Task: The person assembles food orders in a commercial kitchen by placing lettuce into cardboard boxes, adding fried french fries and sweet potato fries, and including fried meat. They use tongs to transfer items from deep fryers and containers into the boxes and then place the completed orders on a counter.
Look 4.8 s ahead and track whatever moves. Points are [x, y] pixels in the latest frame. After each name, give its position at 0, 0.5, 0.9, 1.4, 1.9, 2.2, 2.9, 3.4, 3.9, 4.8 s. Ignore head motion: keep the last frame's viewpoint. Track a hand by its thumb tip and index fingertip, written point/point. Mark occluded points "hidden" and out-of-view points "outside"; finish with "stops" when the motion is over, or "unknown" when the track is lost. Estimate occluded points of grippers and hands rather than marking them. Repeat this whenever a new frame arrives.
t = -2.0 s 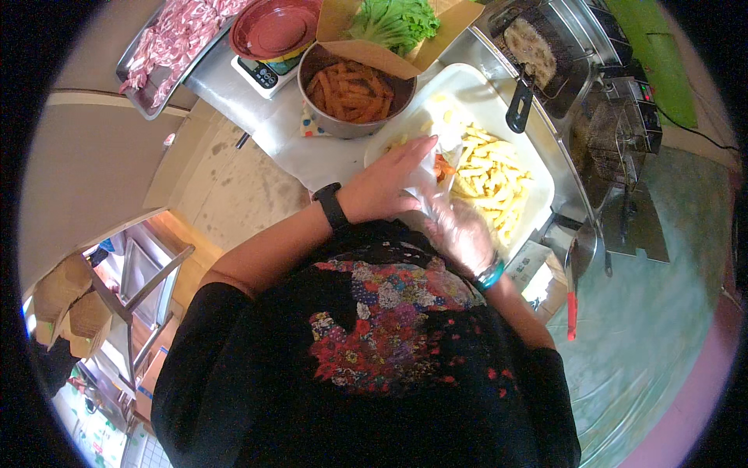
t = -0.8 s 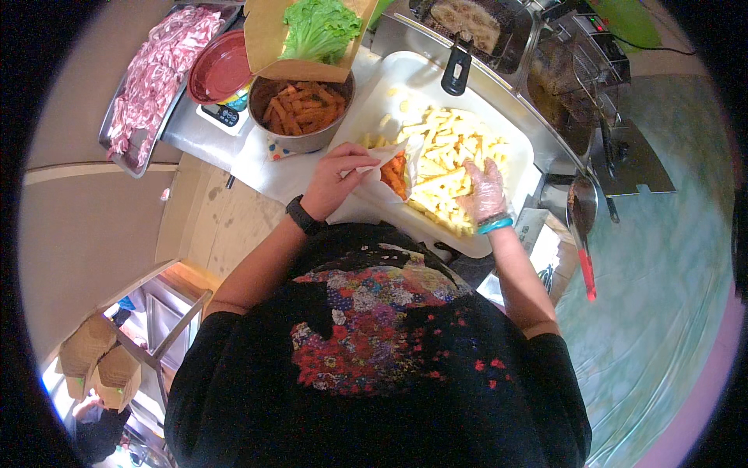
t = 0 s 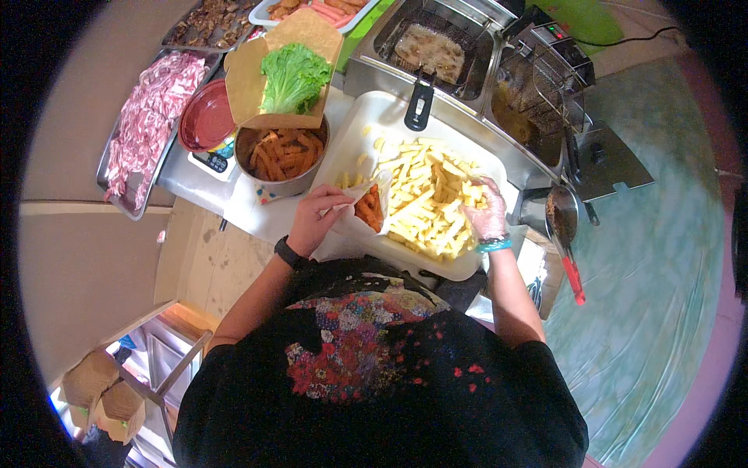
handful of french fries: [472, 193] [551, 180] [603, 89] [536, 86] [536, 86] [536, 86] [536, 86] [536, 86] [536, 86] hidden
handful of french fries: hidden hidden hidden hidden hidden hidden [460, 182] [508, 186] [507, 185] [543, 94]
right hand: [460, 204]/[470, 183] [562, 184]/[566, 156] [601, 83]/[603, 80] [566, 92]/[558, 86] [439, 192]/[450, 155] [435, 197]/[442, 157] [453, 188]/[462, 165] [502, 185]/[498, 152] [505, 179]/[501, 150] [595, 75]/[594, 75]

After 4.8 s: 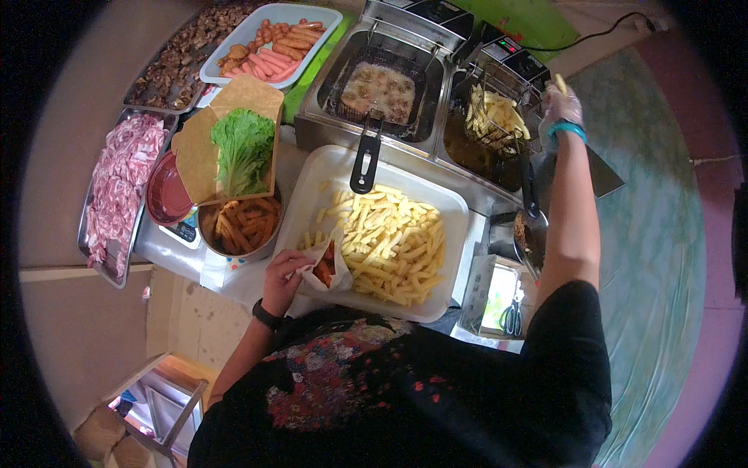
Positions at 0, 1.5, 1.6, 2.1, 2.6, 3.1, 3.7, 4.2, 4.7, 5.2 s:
white paper bag of sweet potato fries: [326, 266] [278, 308] [280, 320] [220, 345] [210, 460] outside outside outside outside hidden
left hand: [300, 273]/[311, 262] [304, 268]/[308, 254] [303, 272]/[307, 262] [234, 314]/[230, 309] [203, 417]/[195, 411] outside outside outside [175, 282]/[173, 266] [216, 171]/[223, 158]
right hand: [549, 84]/[548, 83] [484, 238]/[493, 222] [413, 286]/[422, 246] [259, 286]/[251, 273] [205, 418]/[193, 416] [168, 403]/[158, 396] [174, 394]/[171, 392] [192, 364]/[191, 357] [396, 191]/[371, 190] [379, 138]/[375, 146]

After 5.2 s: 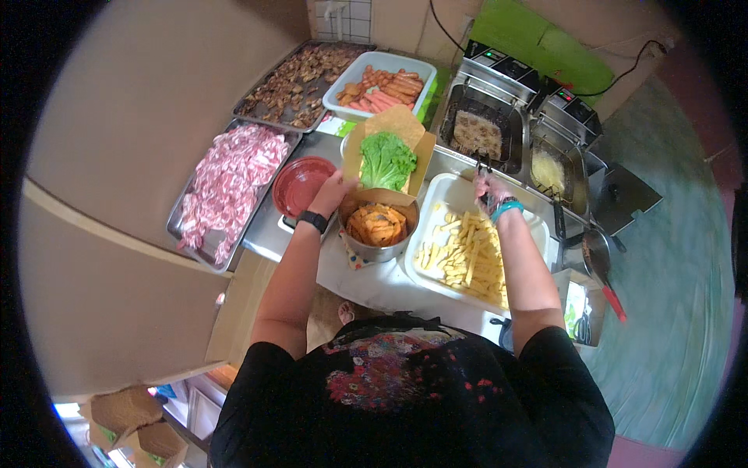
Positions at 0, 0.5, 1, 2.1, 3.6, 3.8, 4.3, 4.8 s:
dark wire fryer basket with black handle: [478, 132] [492, 104] [481, 102] [472, 108] [487, 111] [481, 108] [480, 121] [484, 80]
brown cardboard takeout box with lettuce: [388, 157] [392, 159] [403, 169] [414, 174] [417, 172] [413, 173] [417, 173] [423, 172]
fried mix of meat, fries and sausage: [477, 133] [490, 115] [478, 120] [486, 117] [483, 115] [479, 114] [481, 127] [485, 86]
left hand: [357, 178]/[360, 170] [351, 167]/[358, 166] [367, 184]/[373, 181] [384, 189]/[386, 186] [387, 190]/[386, 185] stops
right hand: [485, 170]/[482, 176] [495, 186]/[486, 185] [499, 179]/[486, 178] [510, 193]/[497, 189] [505, 196]/[493, 191] [512, 194]/[498, 188] [510, 194]/[496, 192] [503, 215]/[493, 205]

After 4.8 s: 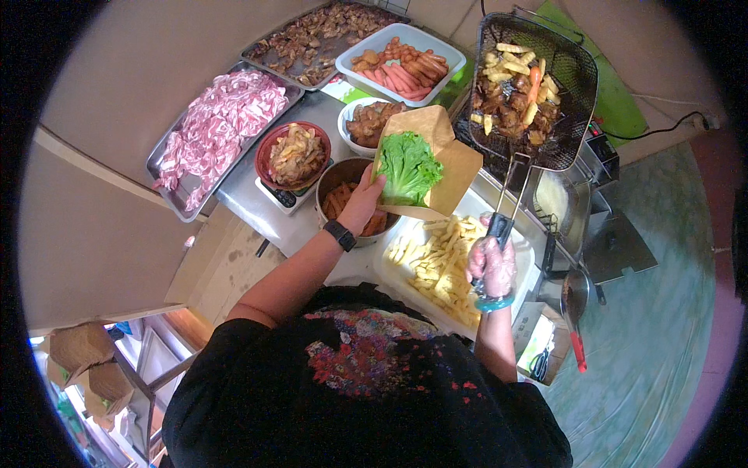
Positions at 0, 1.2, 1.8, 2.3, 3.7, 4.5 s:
dark wire fryer basket with black handle: [532, 94] [487, 111] [515, 115] [501, 121] hidden hidden
brown cardboard takeout box with lettuce: [421, 166] [410, 173] [409, 170] [373, 179] [159, 434] outside
fried mix of meat, fries and sausage: [515, 94] [403, 174] [400, 172] [359, 185] [158, 434] outside
left hand: [383, 174]/[383, 165] [380, 170]/[384, 163] [363, 175]/[376, 170] [328, 186]/[349, 181] [187, 447]/[182, 430] outside
right hand: [494, 238]/[486, 222] [463, 246]/[474, 230] [532, 199]/[517, 182] [529, 148]/[513, 139] [280, 210]/[272, 211] [149, 298]/[154, 299]

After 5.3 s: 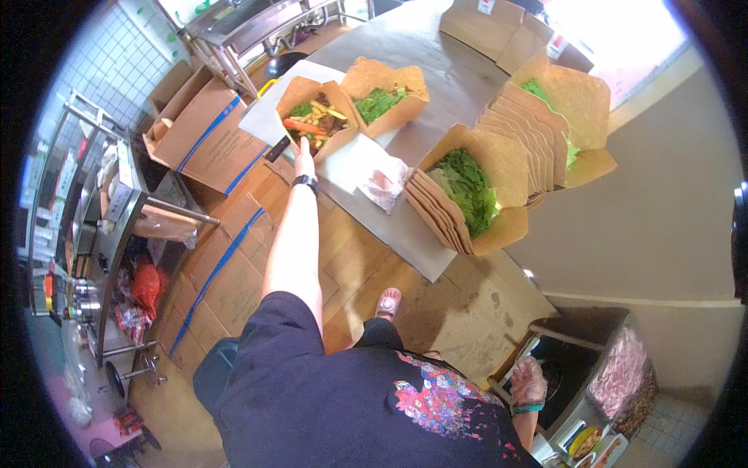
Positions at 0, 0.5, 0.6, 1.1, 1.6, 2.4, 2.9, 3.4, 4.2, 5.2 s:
brown cardboard takeout box with lettuce: [316, 117] [342, 125] stops
red plastic bowl: [583, 441] [583, 441] [583, 441] [583, 441] [583, 441] outside outside outside [588, 441] [577, 444]
fried mix of meat, fries and sausage: [316, 119] [356, 131] [356, 131] hidden hidden hidden hidden hidden hidden hidden
portion of cooked meat slices: [584, 448] [584, 448] [584, 448] [584, 448] [584, 448] outside outside outside outside outside
left hand: [305, 138]/[302, 141] [370, 215]/[377, 219] [425, 270]/[429, 278] [550, 412]/[544, 415] [580, 435]/[576, 427] outside outside outside [584, 438]/[584, 434] [583, 434]/[578, 426]
right hand: [535, 363]/[529, 361] [538, 409]/[535, 405] [544, 425]/[541, 418] [565, 459]/[563, 454] [564, 454]/[565, 452] outside outside outside outside outside

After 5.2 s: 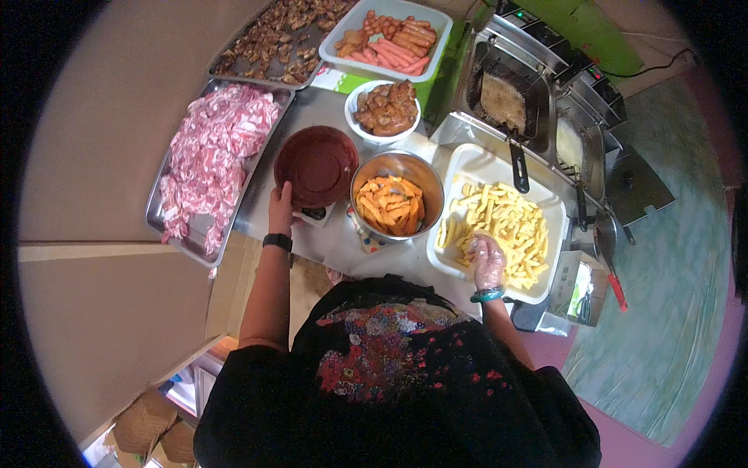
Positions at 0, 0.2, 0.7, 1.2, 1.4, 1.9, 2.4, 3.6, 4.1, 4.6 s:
brown cardboard takeout box with lettuce: [180, 465] [180, 465] [180, 465] [180, 465] [180, 465] [180, 465] [180, 465] outside [364, 213] [477, 188]
left hand: [287, 181]/[288, 185] [289, 182]/[291, 186] [292, 183]/[295, 190] [292, 182]/[297, 192] [293, 180]/[301, 191] [280, 176]/[290, 189] [174, 400]/[172, 406] outside [342, 295]/[348, 281] [449, 261]/[444, 232]
right hand: [481, 242]/[476, 235] [469, 247]/[465, 240] [463, 246]/[462, 240] [463, 246]/[462, 242] [465, 246]/[463, 241] [467, 242]/[466, 236] [401, 207]/[398, 199] [467, 231]/[467, 223] [467, 250]/[447, 227] [496, 232]/[484, 220]

